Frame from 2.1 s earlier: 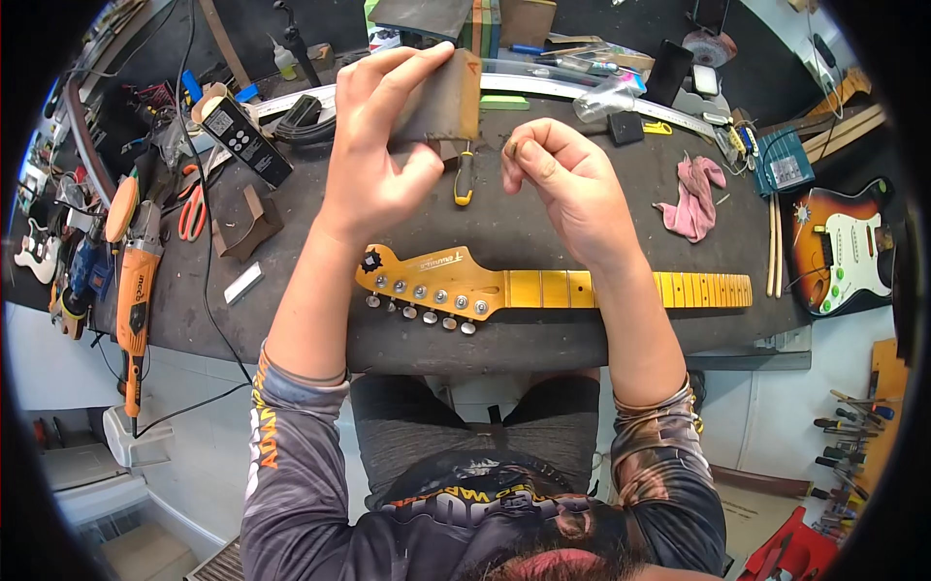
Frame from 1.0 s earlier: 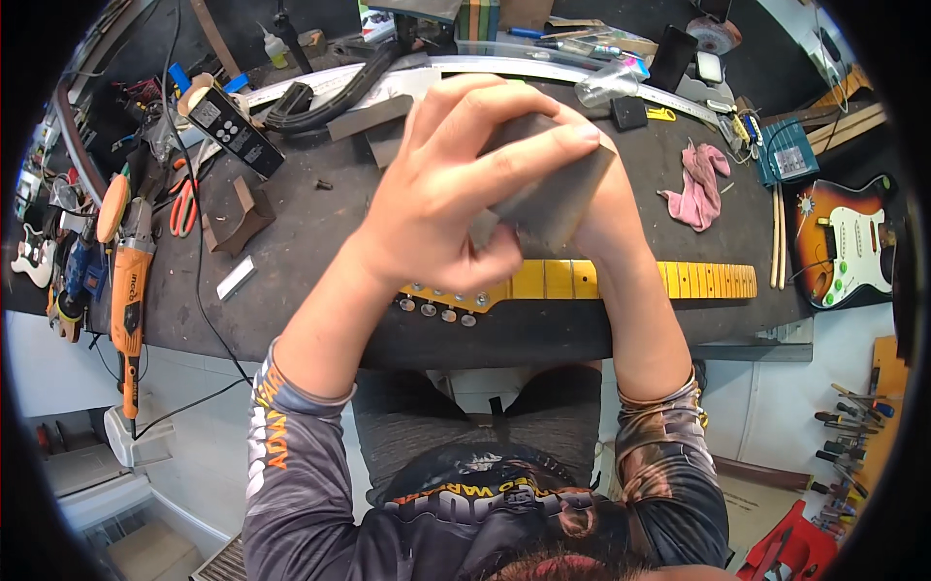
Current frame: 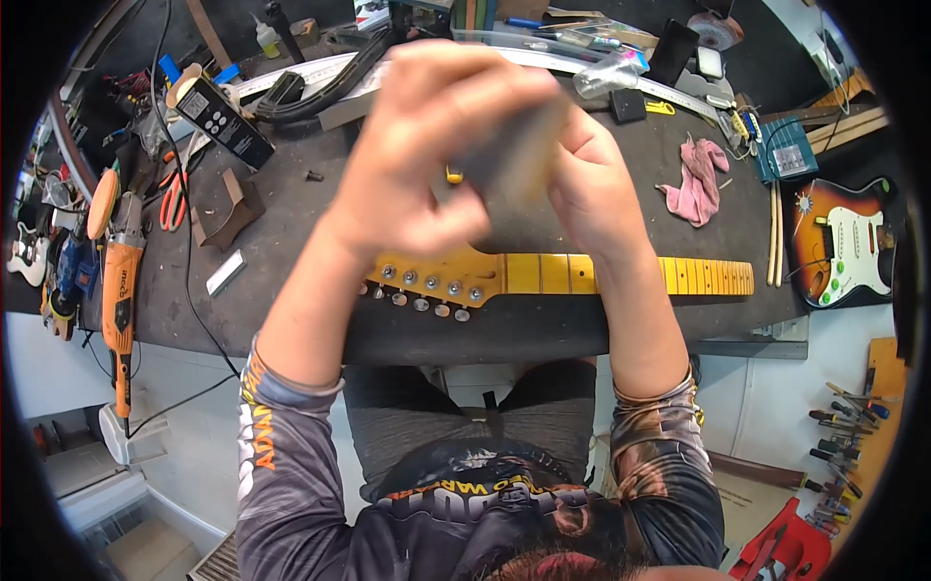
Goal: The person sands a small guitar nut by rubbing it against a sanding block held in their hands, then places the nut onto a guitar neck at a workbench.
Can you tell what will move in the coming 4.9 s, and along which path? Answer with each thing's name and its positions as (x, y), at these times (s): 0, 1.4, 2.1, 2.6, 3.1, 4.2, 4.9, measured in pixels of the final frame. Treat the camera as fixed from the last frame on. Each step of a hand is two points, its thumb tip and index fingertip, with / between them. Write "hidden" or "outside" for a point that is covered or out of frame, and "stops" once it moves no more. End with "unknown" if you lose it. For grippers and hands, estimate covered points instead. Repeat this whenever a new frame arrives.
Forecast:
wooden sanding block: (515, 154) (440, 69) (438, 101) (438, 94) (453, 79) (437, 67) (559, 120)
small guitar nut: hidden (511, 125) (511, 108) (504, 102) (509, 116) (499, 125) hidden
left hand: (472, 178)/(543, 83) (411, 117)/(435, 11) (503, 105)/(441, 13) (492, 98)/(450, 27) (503, 112)/(443, 31) (481, 91)/(440, 28) (555, 164)/(581, 49)
right hand: (531, 107)/(507, 106) (525, 121)/(506, 123) (539, 100)/(511, 102) (518, 101)/(489, 97) (520, 115)/(507, 105) (522, 119)/(494, 119) (550, 108)/(519, 92)

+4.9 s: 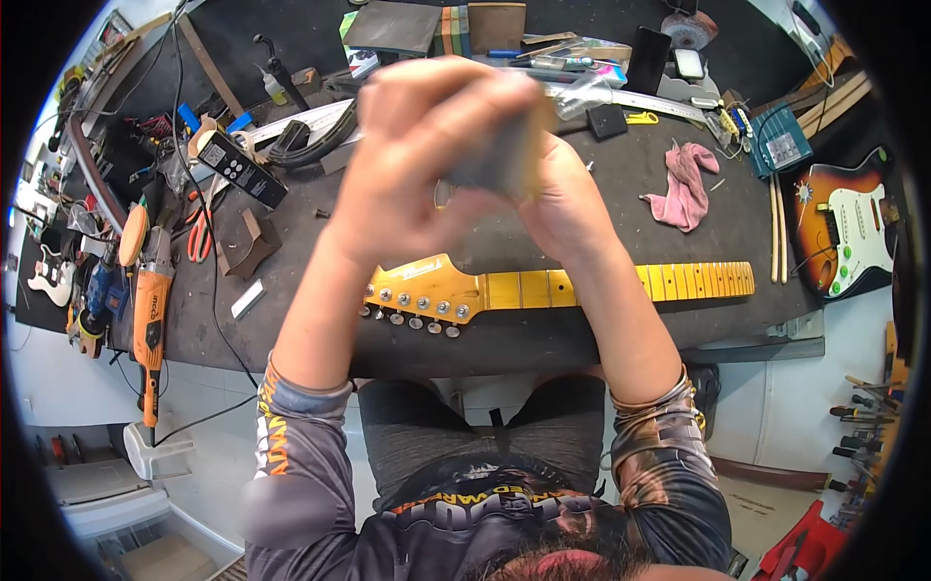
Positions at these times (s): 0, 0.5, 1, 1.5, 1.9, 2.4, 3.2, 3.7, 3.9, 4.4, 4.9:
wooden sanding block: (503, 151) (524, 189) (419, 111) (516, 214) (484, 163) (483, 173) (494, 179) (490, 178) (446, 122) (498, 181) (448, 115)
left hand: (508, 191)/(514, 83) (512, 216)/(560, 146) (422, 151)/(420, 61) (516, 257)/(551, 177) (479, 187)/(498, 109) (487, 205)/(502, 117) (479, 201)/(505, 126) (485, 206)/(505, 132) (451, 153)/(450, 75) (497, 213)/(513, 127) (449, 149)/(454, 70)
right hand: (506, 138)/(483, 127) (529, 138)/(499, 126) (505, 143)/(483, 137) (516, 150)/(481, 136) (510, 139)/(482, 135) (510, 145)/(478, 136) (513, 138)/(485, 138) (517, 138)/(493, 139) (519, 138)/(494, 138) (507, 141)/(493, 128) (521, 133)/(493, 132)

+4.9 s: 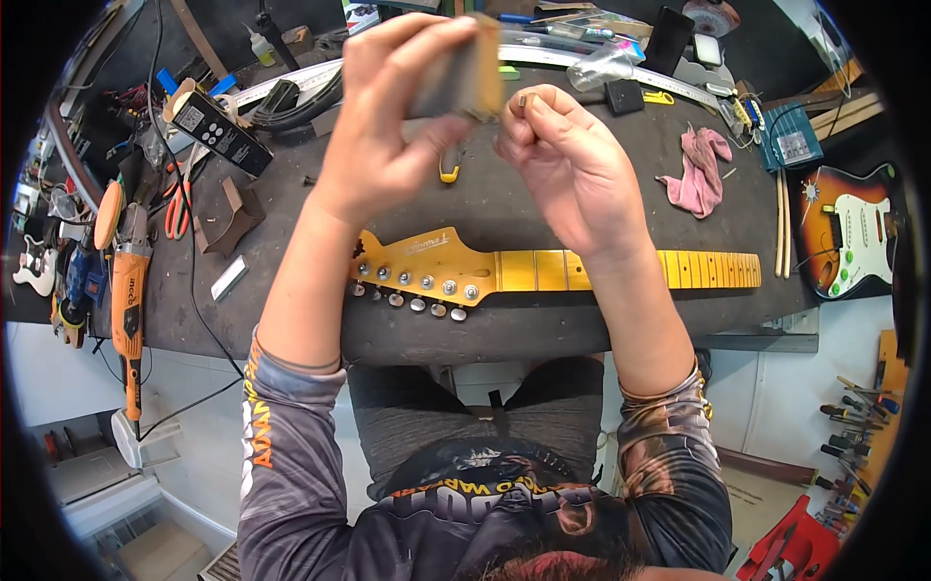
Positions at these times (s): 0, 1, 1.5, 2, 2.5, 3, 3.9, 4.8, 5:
wooden sanding block: (463, 73) (447, 72) (447, 74) (450, 77) (473, 92) (483, 91) (477, 93) (493, 94) (494, 92)
small guitar nut: (522, 102) (508, 112) (503, 105) (506, 104) (488, 116) hidden hidden (573, 72) (551, 82)
left hand: (460, 112)/(476, 22) (491, 93)/(438, 15) (490, 92)/(445, 22) (500, 99)/(448, 29) (467, 86)/(467, 28) (478, 96)/(472, 31) (479, 98)/(473, 30) (503, 119)/(490, 42) (499, 118)/(483, 37)
right hand: (546, 98)/(514, 95) (529, 108)/(510, 105) (514, 102)/(499, 99) (513, 106)/(506, 103) (495, 122)/(501, 121) (496, 125)/(503, 120) (499, 119)/(507, 116) (585, 79)/(578, 71) (558, 85)/(554, 79)

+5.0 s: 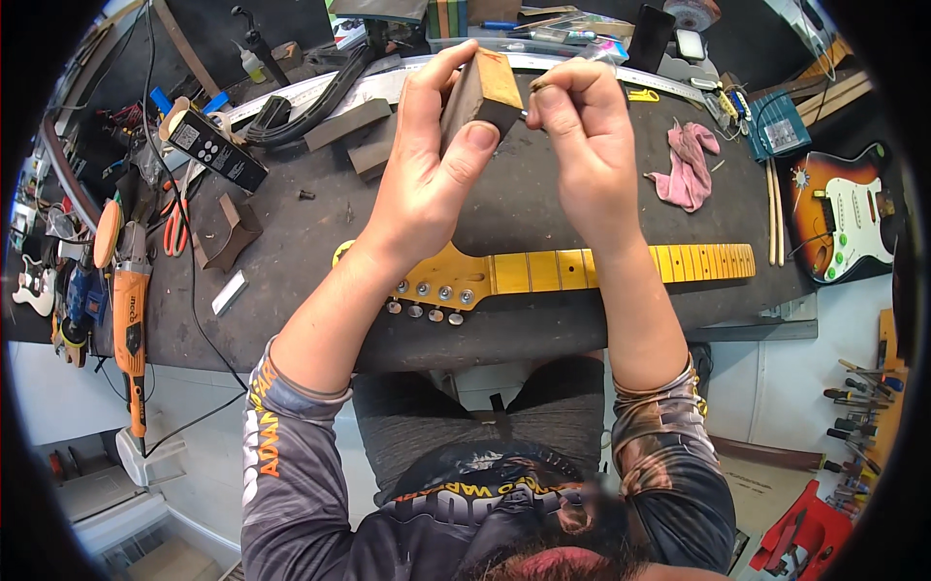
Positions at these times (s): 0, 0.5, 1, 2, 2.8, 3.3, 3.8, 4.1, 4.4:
wooden sanding block: (482, 99) (461, 90) (465, 89) (489, 98) (494, 105) (388, 70) (376, 69) (384, 65) (400, 68)
small guitar nut: (537, 86) hidden hidden hidden hidden hidden hidden hidden (486, 94)
left hand: (487, 124)/(469, 45) (467, 115)/(444, 35) (468, 119)/(451, 36) (492, 130)/(473, 47) (497, 132)/(463, 41) (373, 61)/(377, 25) (350, 52)/(363, 33) (354, 47)/(364, 26) (437, 68)/(378, 25)
right hand: (543, 89)/(539, 83) (478, 132)/(479, 124) (482, 127)/(481, 120) (511, 112)/(511, 106) (506, 113)/(504, 106) (600, 64)/(594, 66) (522, 156)/(523, 146) (518, 158)/(520, 153) (485, 103)/(485, 96)

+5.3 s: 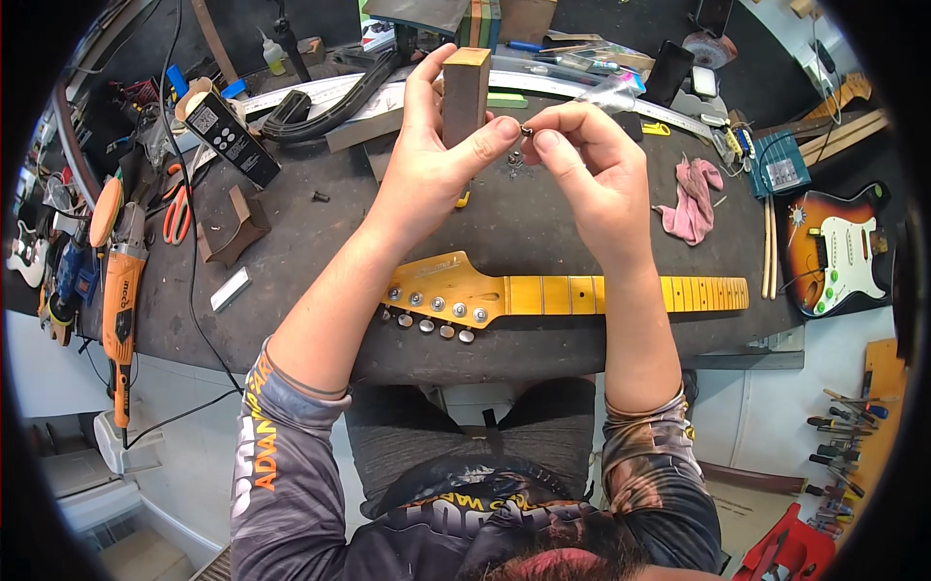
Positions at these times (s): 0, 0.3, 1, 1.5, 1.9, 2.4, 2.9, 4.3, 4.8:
wooden sanding block: (464, 96) (463, 95) (464, 96) (497, 108) (512, 124) (502, 115) (498, 113) (488, 113) (512, 124)
small guitar nut: (527, 132) (524, 132) (529, 130) (532, 129) hidden hidden hidden hidden (578, 115)
left hand: (520, 121)/(451, 47) (519, 122)/(454, 47) (520, 126)/(453, 49) (534, 147)/(482, 48) (546, 169)/(498, 62) (526, 170)/(489, 54) (514, 172)/(473, 47) (519, 167)/(474, 51) (544, 176)/(506, 63)
right hand: (534, 138)/(533, 130) (537, 133)/(528, 126) (524, 142)/(521, 131) (537, 130)/(534, 126) (532, 143)/(536, 133) (528, 143)/(529, 133) (513, 157)/(511, 146) (504, 155)/(501, 144) (578, 119)/(577, 114)

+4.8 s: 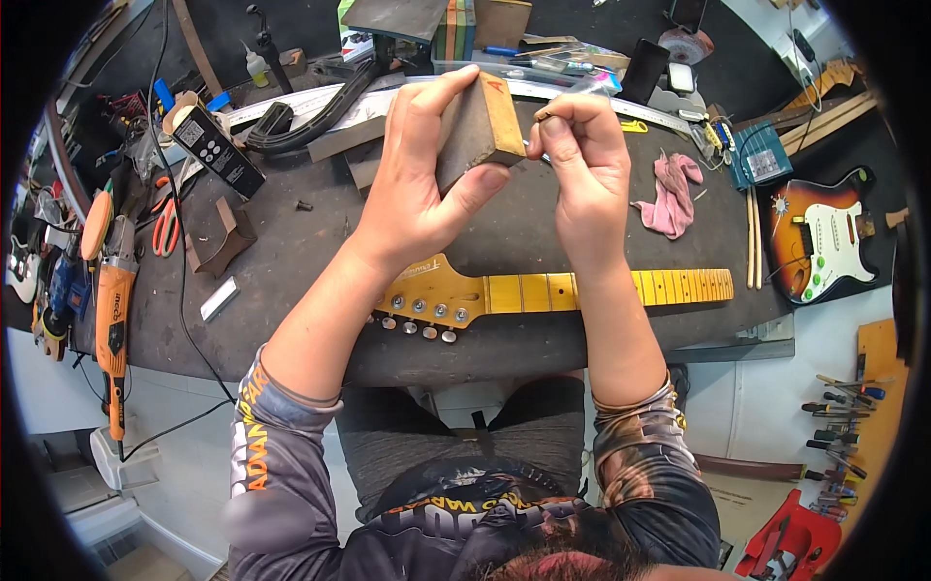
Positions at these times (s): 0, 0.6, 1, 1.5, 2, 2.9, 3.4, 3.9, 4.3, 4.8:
small guitar nut: (543, 115) (549, 116) (554, 117) hidden hidden hidden hidden (565, 107) hidden hidden
left hand: (512, 176)/(472, 69) (510, 180)/(462, 67) (514, 185)/(473, 70) (504, 182)/(448, 66) (507, 179)/(457, 67) (499, 180)/(434, 62) (496, 187)/(447, 64) (502, 168)/(462, 72) (504, 178)/(464, 71) (498, 175)/(460, 71)
right hand: (542, 119)/(542, 114) (500, 148)/(499, 139) (556, 121)/(554, 115) (484, 158)/(480, 148) (494, 156)/(493, 141) (481, 157)/(486, 146) (486, 151)/(488, 140) (563, 114)/(558, 108) (487, 140)/(488, 134) (501, 149)/(501, 135)

